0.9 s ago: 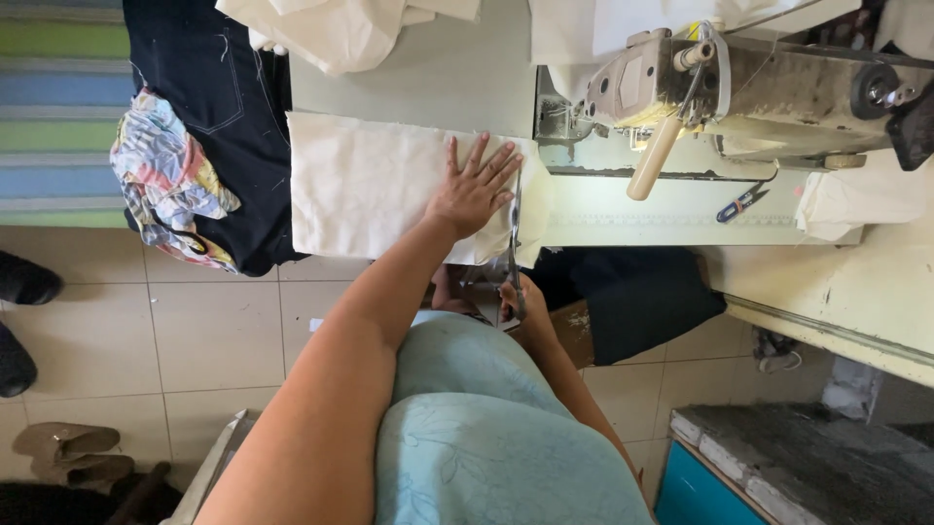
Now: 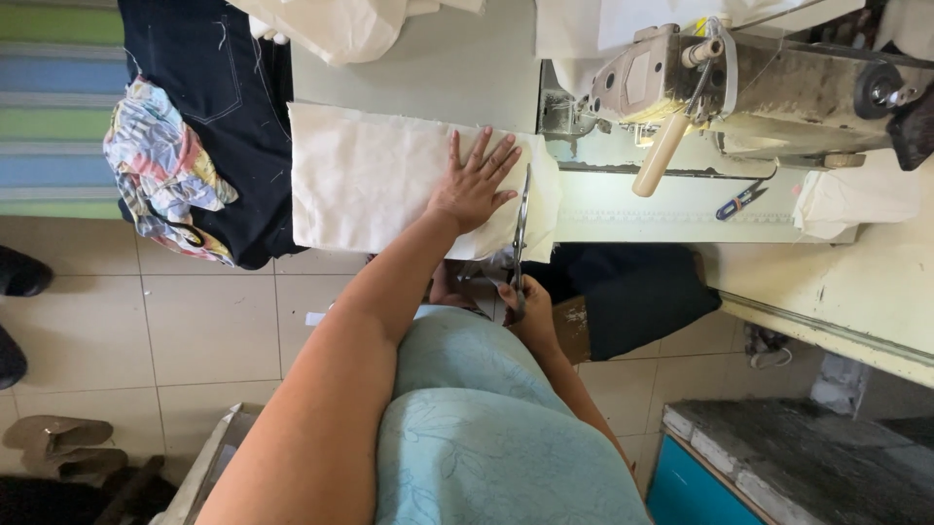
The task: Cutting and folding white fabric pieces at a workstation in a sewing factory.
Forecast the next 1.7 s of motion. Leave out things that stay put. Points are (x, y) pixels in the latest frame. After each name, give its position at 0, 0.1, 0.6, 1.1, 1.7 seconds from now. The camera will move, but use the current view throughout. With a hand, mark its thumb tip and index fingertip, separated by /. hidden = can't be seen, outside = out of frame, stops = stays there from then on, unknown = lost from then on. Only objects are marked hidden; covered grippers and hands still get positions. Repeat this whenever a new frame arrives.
folded white fabric piece: (406, 182) (405, 181) (400, 195) (408, 179) (438, 118)
large metal scissors: (518, 255) (518, 256) (516, 262) (540, 276) (603, 282)
white fabric offcut strip: (543, 201) (543, 201) (543, 201) (543, 201) (571, 163)
left hand: (518, 194)/(521, 150) (515, 197)/(520, 153) (503, 201)/(501, 158) (487, 198)/(484, 155) (482, 167)/(491, 162)
right hand: (496, 281)/(509, 299) (498, 282)/(509, 300) (499, 282)/(507, 298) (520, 281)/(524, 297) (576, 299)/(577, 317)

